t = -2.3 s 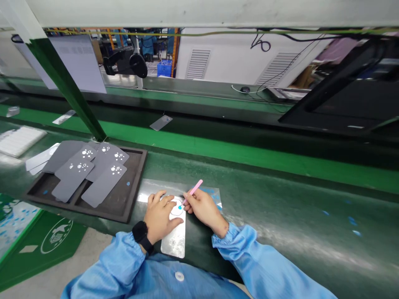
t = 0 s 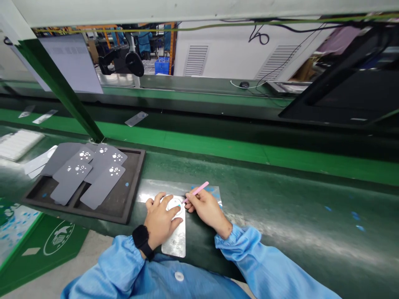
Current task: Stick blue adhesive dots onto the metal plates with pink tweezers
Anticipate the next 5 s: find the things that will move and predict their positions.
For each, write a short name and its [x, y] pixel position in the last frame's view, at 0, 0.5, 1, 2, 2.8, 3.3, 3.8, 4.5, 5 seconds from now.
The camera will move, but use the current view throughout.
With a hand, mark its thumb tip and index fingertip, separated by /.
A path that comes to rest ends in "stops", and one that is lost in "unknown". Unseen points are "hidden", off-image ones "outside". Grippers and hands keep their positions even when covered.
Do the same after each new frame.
pink tweezers: [197, 191] [196, 201] [195, 209] [211, 122] [216, 176] [202, 188] [201, 187] [196, 187] [195, 188]
gray and silver metal plate: [175, 227] [175, 226] [176, 226] [187, 139] [153, 117] stops
gray and silver metal plate: [102, 187] [102, 187] [102, 187] [101, 182] [139, 190] [176, 217] [181, 220] [178, 225] [178, 225]
blue adhesive dot: [180, 208] hidden hidden [193, 131] hidden hidden hidden hidden hidden
left hand: [179, 218]/[180, 211] [178, 218]/[180, 210] [178, 217]/[180, 210] [110, 187]/[103, 178] [125, 196]/[130, 191] [167, 224]/[170, 208] [174, 214]/[177, 200] [179, 218]/[179, 202] [179, 218]/[180, 203]
right hand: [184, 194]/[186, 198] [182, 201]/[182, 209] [184, 206]/[183, 213] [197, 136]/[201, 133] [207, 174]/[203, 182] [191, 191]/[193, 193] [191, 191]/[194, 194] [185, 190]/[189, 195] [186, 190]/[187, 195]

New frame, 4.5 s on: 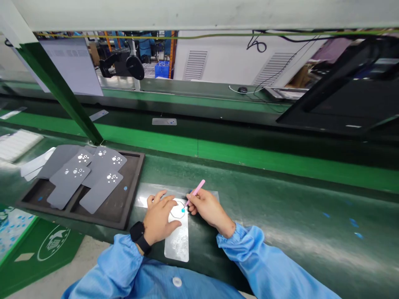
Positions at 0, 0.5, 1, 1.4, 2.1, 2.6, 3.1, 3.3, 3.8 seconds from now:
pink tweezers: [196, 192] [194, 192] [195, 193] [195, 193] [198, 201] [198, 208] stops
left hand: [178, 223]/[178, 207] [178, 223]/[179, 208] [178, 224]/[179, 208] [178, 223]/[181, 213] stops
right hand: [185, 194]/[188, 199] [185, 195]/[186, 200] [185, 196]/[187, 200] [185, 196]/[186, 200] [186, 202]/[187, 209] [186, 206]/[184, 213] [186, 207]/[184, 213] stops

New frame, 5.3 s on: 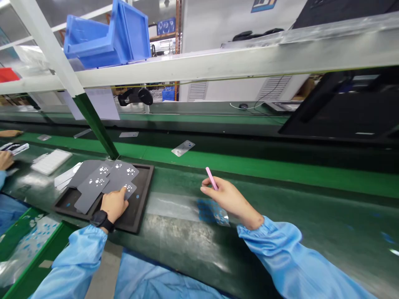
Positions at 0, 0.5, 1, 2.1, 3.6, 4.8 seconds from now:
pink tweezers: [212, 179] [217, 184] [208, 194] [211, 203] [202, 197] [199, 200]
gray and silver metal plate: [120, 196] [119, 193] [117, 193] [118, 192] [186, 238] [186, 239]
left hand: [123, 200]/[125, 192] [119, 198]/[125, 190] [121, 198]/[126, 191] [121, 196]/[126, 188] [185, 229]/[183, 219] [190, 235]/[187, 221]
right hand: [201, 188]/[202, 187] [207, 193]/[207, 193] [203, 193]/[200, 200] [203, 205]/[203, 210] [192, 198]/[196, 205] [191, 202]/[192, 208]

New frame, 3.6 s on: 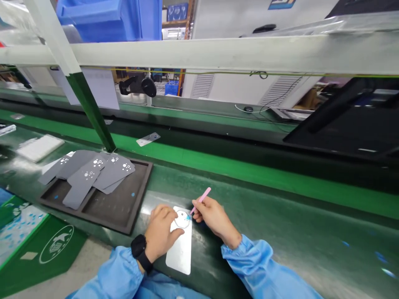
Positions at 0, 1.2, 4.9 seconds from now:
gray and silver metal plate: [180, 241] [180, 240] [176, 137]
left hand: [180, 232]/[179, 221] [185, 238]/[183, 223] [65, 182]/[67, 179]

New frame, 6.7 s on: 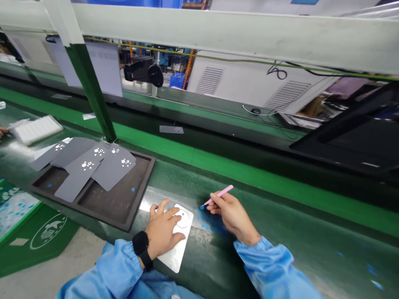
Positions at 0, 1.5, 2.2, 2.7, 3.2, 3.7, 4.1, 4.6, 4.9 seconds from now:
pink tweezers: [218, 195] [202, 207] [206, 212] [203, 219] [203, 220] [204, 221] [206, 220] [196, 203] [225, 143]
gray and silver metal plate: [176, 238] [178, 237] [179, 236] [179, 235] [180, 235] [179, 236] [179, 237] [176, 240] [193, 151]
blue adhesive dot: [202, 207] [185, 219] [186, 220] hidden hidden hidden hidden [187, 217] hidden
left hand: [184, 237]/[182, 221] [183, 237]/[181, 222] [182, 235]/[185, 223] [182, 235]/[185, 223] [181, 234]/[184, 222] [182, 234]/[185, 223] [181, 234]/[184, 223] [189, 243]/[182, 218] [115, 182]/[113, 172]
right hand: [204, 193]/[208, 201] [190, 206]/[192, 211] [193, 207]/[194, 213] [193, 216]/[190, 221] [191, 216]/[187, 222] [192, 217]/[189, 224] [193, 217]/[191, 223] [186, 213]/[189, 212] [208, 151]/[211, 151]

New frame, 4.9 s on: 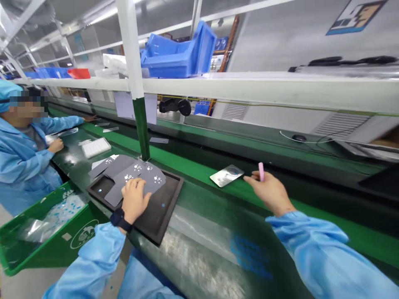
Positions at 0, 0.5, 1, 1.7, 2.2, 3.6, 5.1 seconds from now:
pink tweezers: [261, 172] [246, 227] [271, 241] [249, 229] [254, 231] [235, 234] [225, 236]
gray and silver metal plate: [226, 175] [233, 158] stops
gray and silver metal plate: [150, 183] [152, 184] [167, 191] [212, 267] [212, 271] stops
blue adhesive dot: hidden hidden hidden hidden [233, 246] [220, 249] [218, 249]
left hand: [150, 194]/[149, 185] [153, 195]/[157, 187] [162, 193]/[164, 185] [204, 259]/[206, 246] [214, 271]/[214, 253] [214, 268]/[219, 254] [217, 290]/[213, 255]
right hand: [242, 178]/[246, 179] [234, 231]/[235, 235] [261, 233]/[253, 240] [238, 229]/[241, 233] [237, 227]/[241, 236] [223, 233]/[225, 238] [228, 243]/[227, 244]

